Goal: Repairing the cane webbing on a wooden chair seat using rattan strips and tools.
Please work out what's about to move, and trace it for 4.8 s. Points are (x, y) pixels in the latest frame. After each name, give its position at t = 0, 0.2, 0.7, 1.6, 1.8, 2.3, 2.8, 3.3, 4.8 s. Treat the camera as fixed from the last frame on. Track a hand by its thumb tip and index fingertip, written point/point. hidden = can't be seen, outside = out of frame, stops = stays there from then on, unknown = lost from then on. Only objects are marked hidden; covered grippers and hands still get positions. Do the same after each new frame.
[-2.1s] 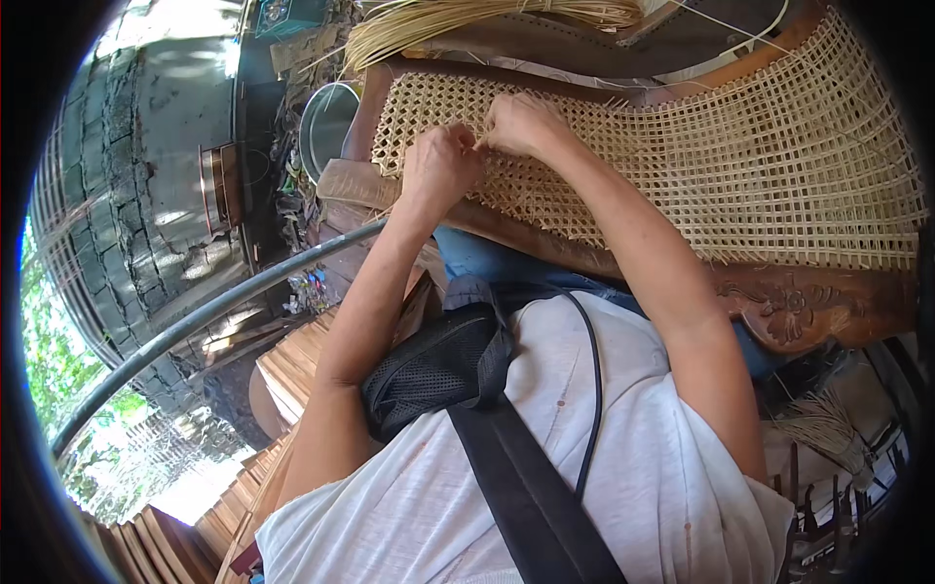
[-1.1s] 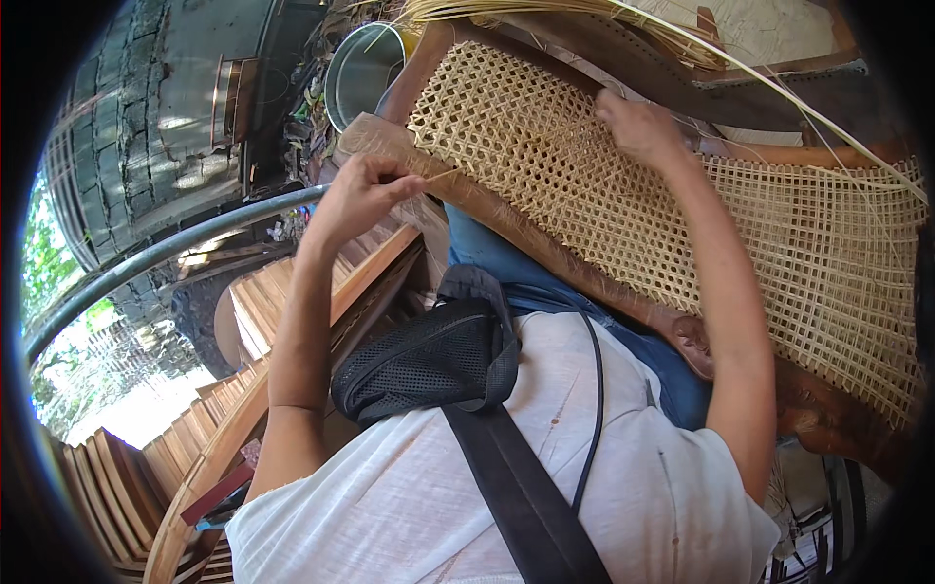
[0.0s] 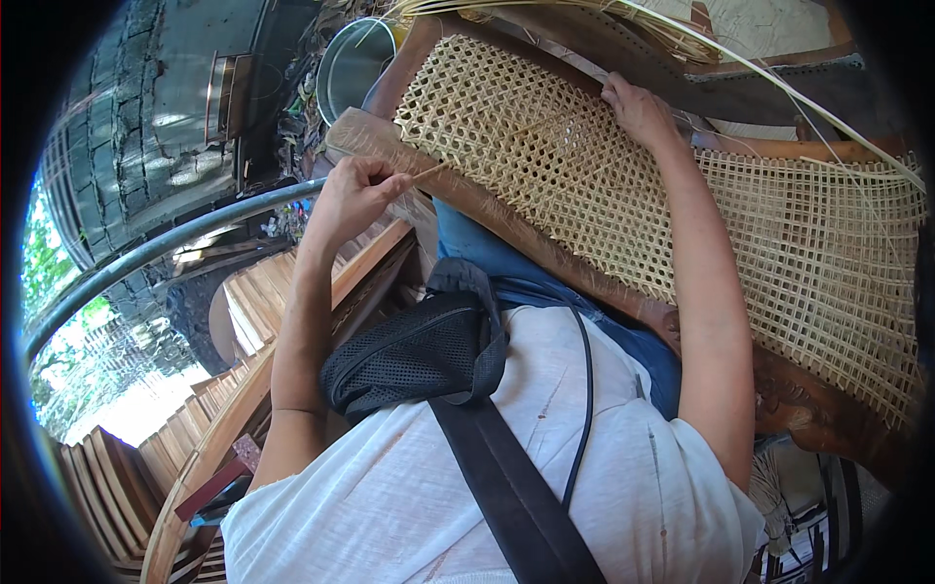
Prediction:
small metal weaving blade: hidden hidden hidden (621, 151) (557, 150) (530, 130) (530, 132) (526, 130) (548, 126)
thin rattan strip: (427, 172) (409, 175) (410, 177) (551, 78) (505, 105) (511, 122) (509, 125) (508, 123) (527, 119)
left hand: (403, 179)/(389, 186) (376, 186)/(370, 196) (376, 188)/(375, 197) (531, 84)/(525, 86) (508, 108)/(495, 108) (498, 111)/(485, 108) (497, 117)/(482, 111) (492, 112)/(475, 110) (522, 108)/(505, 110)
right hand: (605, 91)/(612, 87) (608, 92)/(615, 87) (606, 92)/(610, 84) (604, 104)/(597, 136) (561, 152)/(562, 152) (552, 128)/(546, 124) (554, 124)/(545, 114) (544, 128)/(543, 117) (568, 127)/(565, 125)

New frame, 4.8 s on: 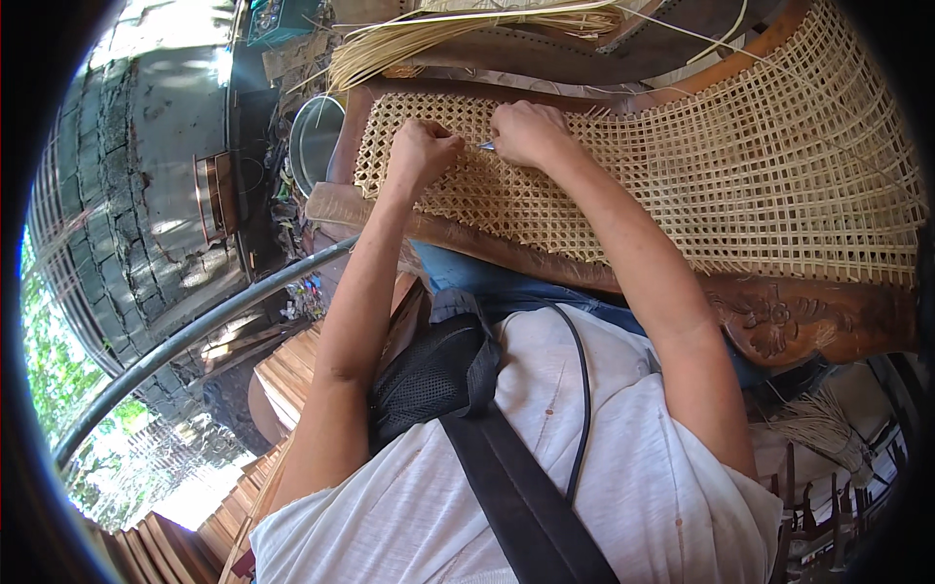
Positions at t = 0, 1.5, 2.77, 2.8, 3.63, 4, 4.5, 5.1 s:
small metal weaving blade: (491, 146) hidden hidden hidden (521, 122) (520, 123) stops
thin rattan strip: (470, 146) (477, 144) (480, 143) (482, 141) (470, 148) (493, 132) (538, 102) (493, 124)
left hand: (462, 137)/(450, 144) (469, 153)/(464, 148) (475, 136)/(463, 140) (478, 136)/(466, 140) (456, 166)/(445, 163) (456, 167)/(452, 169) (468, 147)/(457, 141) (480, 118)/(468, 119)
right hand: (508, 140)/(507, 139) (491, 141)/(500, 136) (505, 128)/(503, 132) (507, 126)/(505, 130) (479, 118)/(478, 125) (527, 115)/(529, 116) (567, 78)/(564, 72) (533, 133)/(529, 133)

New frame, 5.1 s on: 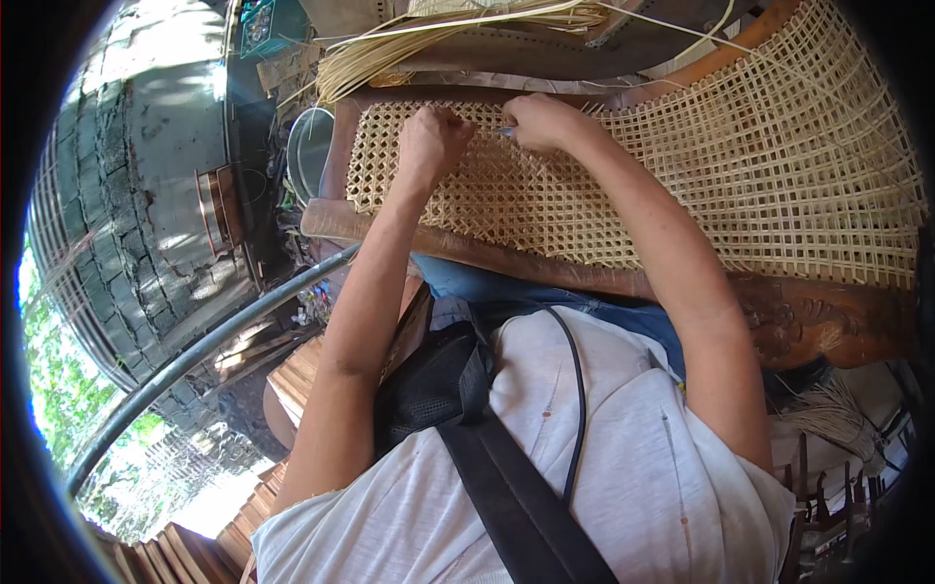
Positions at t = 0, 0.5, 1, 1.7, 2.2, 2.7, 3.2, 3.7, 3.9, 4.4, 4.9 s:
small metal weaving blade: (508, 131) hidden hidden (499, 129) (527, 125) (557, 123) (551, 97) (546, 72) (563, 106) (510, 122) hidden
thin rattan strip: (484, 130) (474, 135) (492, 130) (490, 126) (496, 125) (493, 124) (487, 135) (519, 85) (505, 77) (496, 118) (497, 115)
left hand: (470, 125)/(458, 126) (470, 130)/(457, 134) (479, 135)/(469, 134) (483, 124)/(473, 134) (485, 127)/(475, 124) (473, 145)/(479, 128) (476, 148)/(476, 144) (514, 98)/(515, 93) (495, 88)/(495, 95) (486, 118)/(474, 116) (494, 117)/(472, 116)
right hand: (525, 136)/(522, 136) (492, 126)/(487, 125) (511, 116)/(516, 103) (518, 120)/(513, 117) (511, 118)/(511, 108) (504, 99)/(515, 110) (498, 132)/(499, 126) (529, 74)/(532, 71) (521, 68)/(525, 76) (526, 114)/(520, 106) (518, 108)/(512, 101)

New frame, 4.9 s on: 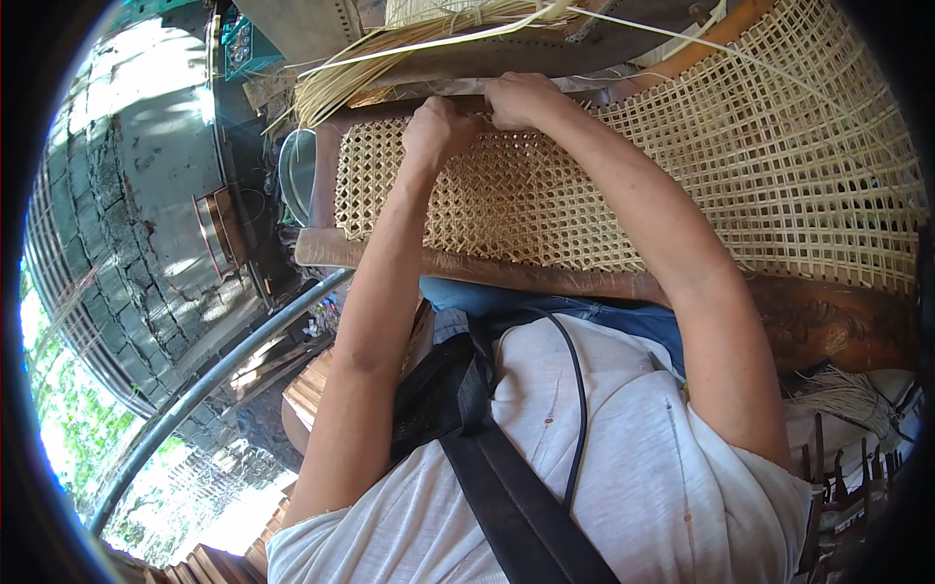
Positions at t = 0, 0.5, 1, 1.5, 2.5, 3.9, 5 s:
small metal weaving blade: hidden hidden hidden hidden (535, 59) (513, 110) (511, 99)
thin rattan strip: (484, 120) (490, 118) (514, 99) (509, 101) (506, 80) (497, 114) (501, 111)
left hand: (480, 122)/(458, 122) (484, 122)/(472, 112) (481, 128)/(476, 128) (479, 129)/(480, 131) (505, 86)/(505, 90) (489, 115)/(465, 121) (491, 117)/(488, 116)
right hand: (503, 111)/(497, 104) (505, 113)/(504, 105) (533, 93)/(545, 81) (521, 78)/(543, 76) (534, 77)/(534, 61) (514, 117)/(513, 110) (506, 114)/(505, 95)

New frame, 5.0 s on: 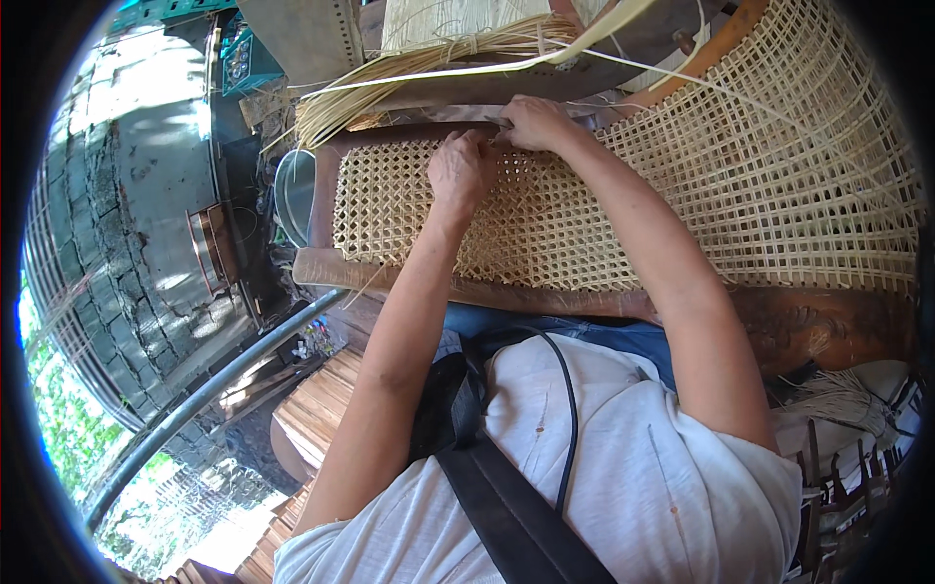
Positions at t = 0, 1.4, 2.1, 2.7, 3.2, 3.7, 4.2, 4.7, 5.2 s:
small metal weaving blade: (504, 126) (483, 98) (501, 135) (495, 116) (495, 114) (495, 117) (487, 116) (491, 134) (495, 158)
yellow-handled pliers: hidden (704, 393) (577, 166) (559, 167) (552, 166) (533, 169) (533, 171) (542, 171) (580, 246)
thin rattan strip: (494, 137) hidden (490, 136) (502, 133) (506, 137) hidden hidden hidden (373, 276)
left hand: (484, 143)/(481, 142) (476, 117)/(481, 114) (476, 150)/(485, 140) (498, 132)/(477, 135) (499, 129)/(477, 132) (495, 135)/(483, 131) (489, 135)/(472, 138) (486, 129)/(471, 131) (501, 179)/(497, 183)
right hand: (499, 140)/(498, 121) (700, 372)/(689, 327) (552, 164)/(553, 157) (533, 159)/(536, 167) (524, 149)/(526, 154) (514, 157)/(506, 145) (507, 162)/(494, 148) (512, 151)/(507, 134) (554, 217)/(554, 214)

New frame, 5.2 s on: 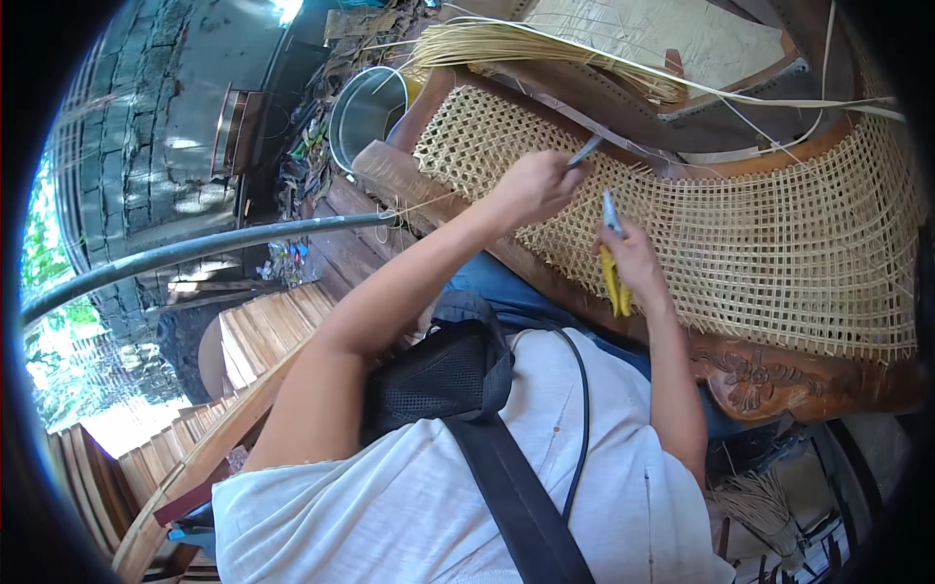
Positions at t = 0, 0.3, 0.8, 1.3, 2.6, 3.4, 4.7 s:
small metal weaving blade: (581, 153) (437, 182) (443, 166) (446, 158) (422, 149) (408, 175) (723, 225)
yellow-handled pliers: (614, 260) (504, 276) (471, 254) (491, 267) hidden hidden (622, 449)
thin rattan strip: (421, 204) (439, 206) (448, 188) (453, 182) hidden hidden hidden
left hand: (581, 171)/(570, 175) (442, 200)/(432, 195) (444, 185)/(427, 188) (446, 183)/(439, 181) (449, 183)/(415, 178) (416, 197)/(417, 196) (445, 235)/(450, 236)
right hand: (604, 225)/(601, 224) (484, 243)/(483, 252) (457, 224)/(461, 231) (479, 229)/(490, 243) (472, 184)/(471, 177) (488, 201)/(474, 178) (709, 172)/(704, 175)

